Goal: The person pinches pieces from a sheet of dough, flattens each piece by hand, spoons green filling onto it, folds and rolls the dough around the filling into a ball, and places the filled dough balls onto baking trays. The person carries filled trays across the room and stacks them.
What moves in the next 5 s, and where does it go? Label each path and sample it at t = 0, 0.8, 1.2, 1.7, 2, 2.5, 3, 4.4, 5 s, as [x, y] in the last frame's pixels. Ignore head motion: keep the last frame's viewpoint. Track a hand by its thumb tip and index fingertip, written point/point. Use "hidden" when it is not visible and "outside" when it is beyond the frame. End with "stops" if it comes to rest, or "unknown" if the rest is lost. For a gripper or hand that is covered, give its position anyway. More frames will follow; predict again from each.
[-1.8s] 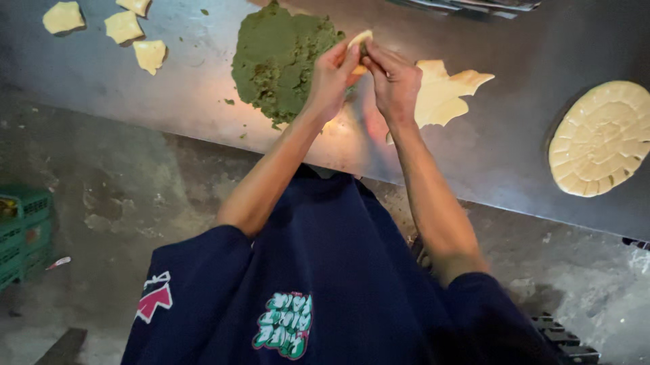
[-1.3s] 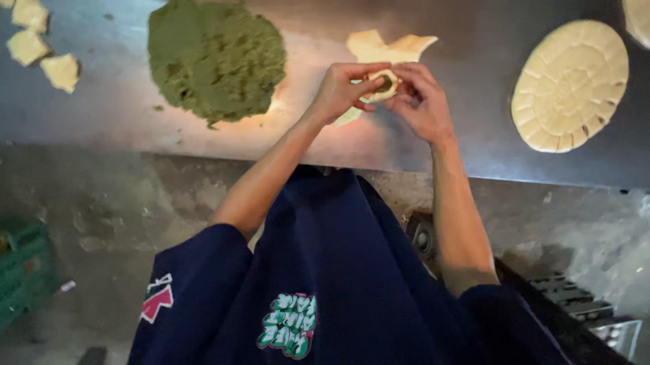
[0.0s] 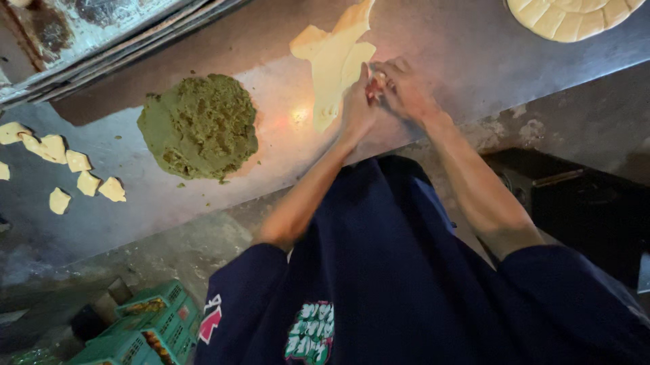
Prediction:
small dough piece: [377, 84] [395, 73] [396, 75] [391, 78] [390, 81] [398, 78] [390, 85] hidden hidden
left hand: [374, 92]/[366, 59] [272, 151]/[272, 138] [268, 158]/[270, 147] [277, 160]/[278, 149] [310, 148]/[314, 135] [388, 89]/[388, 79] [381, 95]/[378, 79] [229, 178]/[233, 169] [331, 78]/[331, 61]
right hand: [382, 92]/[374, 74] [405, 68]/[401, 63] [397, 70]/[399, 64] [396, 68]/[392, 59] [369, 24]/outside [401, 80]/[398, 67] [399, 85]/[394, 79] unknown

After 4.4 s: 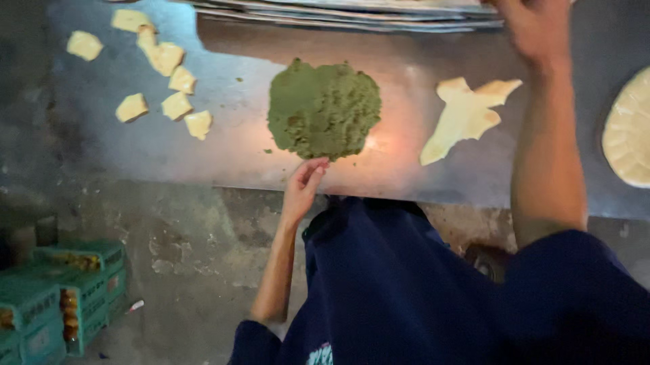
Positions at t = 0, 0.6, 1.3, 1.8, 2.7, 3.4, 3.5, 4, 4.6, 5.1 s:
small dough piece: hidden hidden [487, 112] [342, 168] [321, 153] [306, 159] [306, 155] [357, 95] [488, 125] [471, 162]
left hand: [321, 169]/[327, 162] [450, 129]/[456, 117] [482, 100]/[493, 105] [336, 161]/[341, 149] [295, 132]/[314, 144] [284, 152]/[299, 143] [281, 142]/[303, 140] [348, 85]/[359, 87] [488, 127]/[498, 110] [479, 156]/[477, 154]

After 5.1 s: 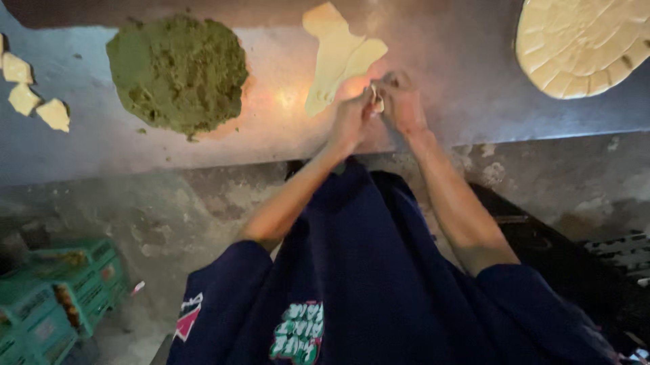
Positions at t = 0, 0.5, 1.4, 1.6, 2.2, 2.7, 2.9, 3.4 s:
small dough piece: [377, 98] [373, 93] [372, 88] [362, 88] [333, 86] outside outside outside
left hand: [378, 90]/[379, 87] [370, 93]/[377, 77] [346, 103]/[349, 95] [315, 117]/[318, 108] [228, 129]/[230, 119] [153, 149]/[157, 140] [162, 148]/[166, 140] [236, 93]/[241, 83]
right hand: [377, 86]/[373, 79] [374, 91]/[374, 81] [370, 58]/[368, 46] [346, 48]/[345, 13] [338, 95]/[333, 75] outside outside outside

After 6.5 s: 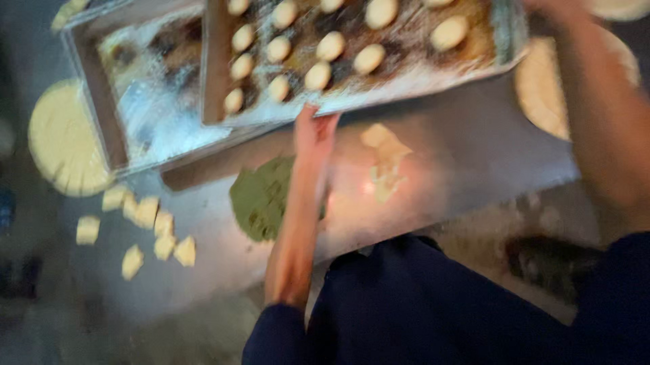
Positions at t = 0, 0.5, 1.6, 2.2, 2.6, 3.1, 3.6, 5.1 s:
metal baking tray: [361, 46] [541, 94] outside outside outside outside outside outside
left hand: [314, 98]/[319, 92] [457, 161]/[457, 161] outside outside outside outside outside outside
right hand: [485, 9]/[501, 5] [629, 216]/[619, 230] outside outside outside outside outside outside

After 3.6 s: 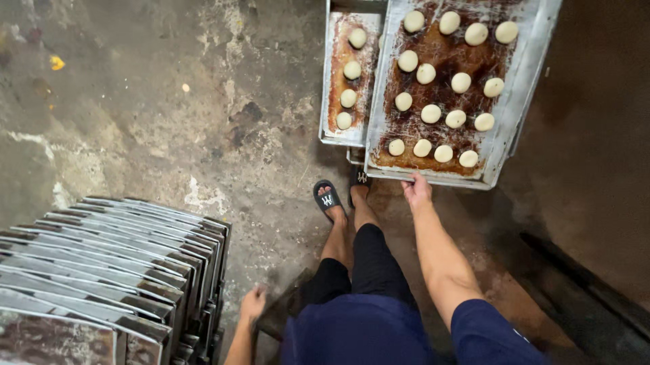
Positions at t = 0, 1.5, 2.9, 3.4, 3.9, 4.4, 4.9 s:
metal baking tray: [452, 81] [426, 121] [441, 72] [428, 129] [456, 87] [476, 105] [476, 105]
left hand: [273, 278]/[270, 272] [289, 242]/[290, 234] [371, 125]/[358, 119] [349, 192]/[338, 161] [407, 191]/[423, 165] [425, 229]/[441, 198] [447, 263]/[441, 247]
right hand: [410, 155]/[415, 154] [402, 174]/[398, 171] [481, 147]/[494, 140] [458, 251]/[463, 245] outside outside outside

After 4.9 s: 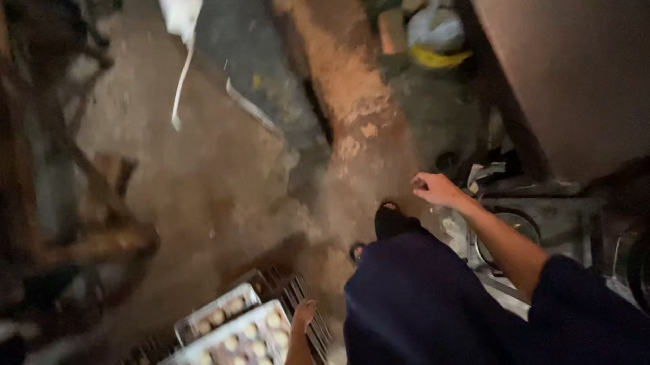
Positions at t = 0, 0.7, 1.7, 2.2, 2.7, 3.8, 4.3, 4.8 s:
left hand: [322, 291]/[319, 292] [423, 61]/[416, 61] outside outside outside outside outside outside
right hand: [416, 189]/[414, 179] [529, 3]/outside outside outside outside outside outside outside

